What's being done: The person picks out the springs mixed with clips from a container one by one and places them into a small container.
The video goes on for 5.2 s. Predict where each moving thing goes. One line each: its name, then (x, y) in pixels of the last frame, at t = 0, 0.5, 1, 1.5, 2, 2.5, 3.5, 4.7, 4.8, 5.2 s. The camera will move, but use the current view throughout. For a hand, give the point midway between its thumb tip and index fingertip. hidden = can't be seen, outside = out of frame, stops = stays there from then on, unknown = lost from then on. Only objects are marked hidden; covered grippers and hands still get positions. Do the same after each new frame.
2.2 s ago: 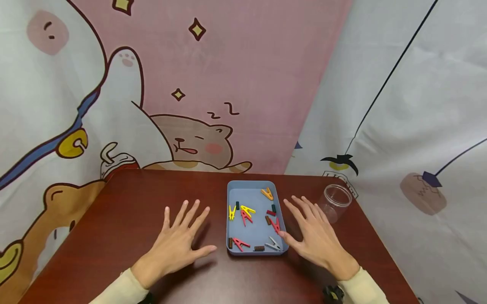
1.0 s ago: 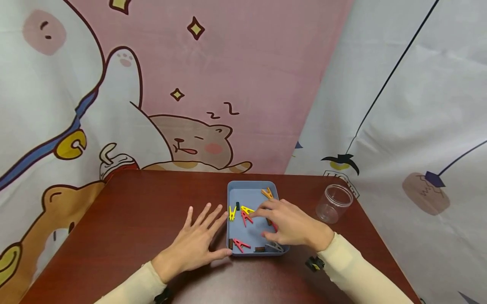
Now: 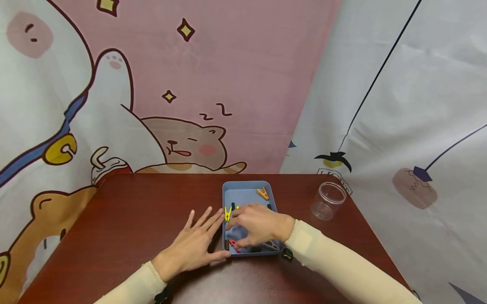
brown spring: (227, 245) (227, 245) (227, 243) (227, 240) (227, 238) (233, 232) (254, 210) (317, 187) (320, 186) (328, 188)
right hand: (235, 239) (234, 244) (234, 246) (233, 246) (233, 243) (239, 236) (261, 214) (322, 190) (324, 190) (335, 191)

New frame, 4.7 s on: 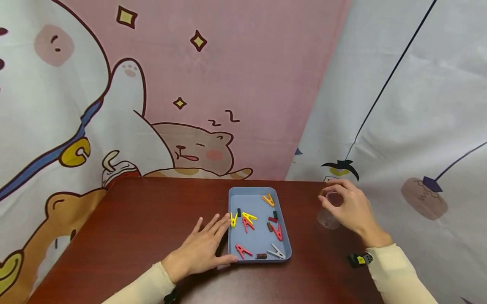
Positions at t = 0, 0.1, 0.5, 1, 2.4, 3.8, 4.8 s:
brown spring: (323, 193) (327, 193) (335, 195) (334, 196) hidden hidden (327, 225)
right hand: (328, 197) (331, 197) (342, 198) (341, 198) (322, 199) (261, 246) (251, 254)

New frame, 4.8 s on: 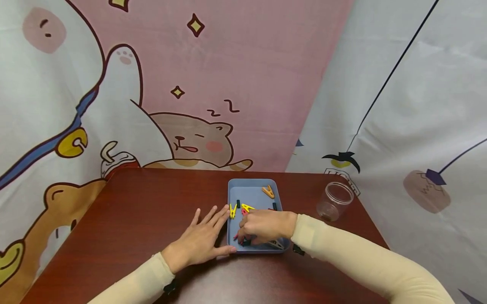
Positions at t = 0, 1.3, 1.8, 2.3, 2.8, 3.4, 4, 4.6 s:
dark green spring: hidden (251, 226) (261, 219) (275, 210) (292, 203) (308, 196) (324, 190) (333, 187)
right hand: (251, 246) (256, 230) (266, 223) (280, 215) (297, 207) (313, 200) (329, 192) (339, 190)

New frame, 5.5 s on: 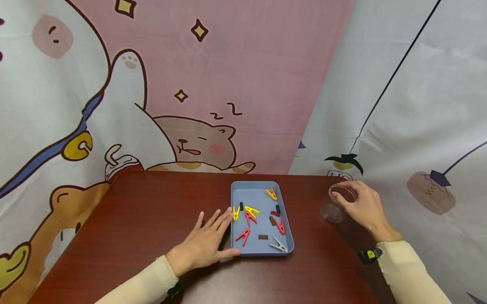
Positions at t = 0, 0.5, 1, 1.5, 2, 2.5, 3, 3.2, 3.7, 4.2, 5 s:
dark green spring: (336, 189) (327, 216) stops
right hand: (342, 191) (341, 191) (342, 190) (338, 189) (329, 190) (310, 191) (289, 193) (282, 195) (263, 200) (250, 204) (246, 209)

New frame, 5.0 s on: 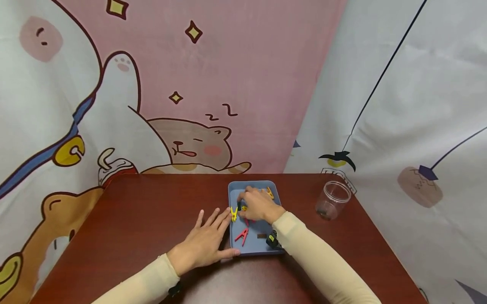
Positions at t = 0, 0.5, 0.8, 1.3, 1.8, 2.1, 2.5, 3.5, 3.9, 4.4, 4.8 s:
dark green spring: (240, 206) (239, 205) (240, 205) (240, 205) (240, 203) (241, 203) (245, 201) (260, 201) (267, 200) (278, 195) (289, 191)
right hand: (243, 209) (243, 207) (244, 208) (244, 207) (245, 206) (246, 205) (249, 204) (266, 205) (272, 203) (284, 198) (295, 194)

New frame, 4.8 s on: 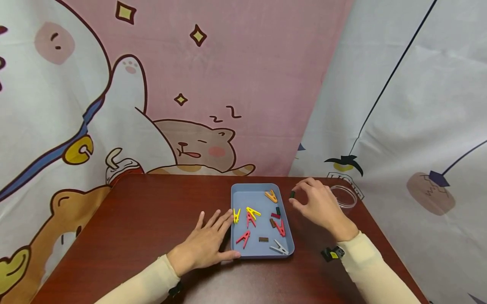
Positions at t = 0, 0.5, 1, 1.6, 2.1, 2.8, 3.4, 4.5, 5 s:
dark green spring: (292, 194) (311, 188) (328, 184) (336, 187) (337, 188) (334, 219) (334, 219) (334, 219) hidden
right hand: (298, 197) (317, 192) (334, 188) (342, 190) (342, 191) (343, 189) (342, 189) (333, 190) (319, 195)

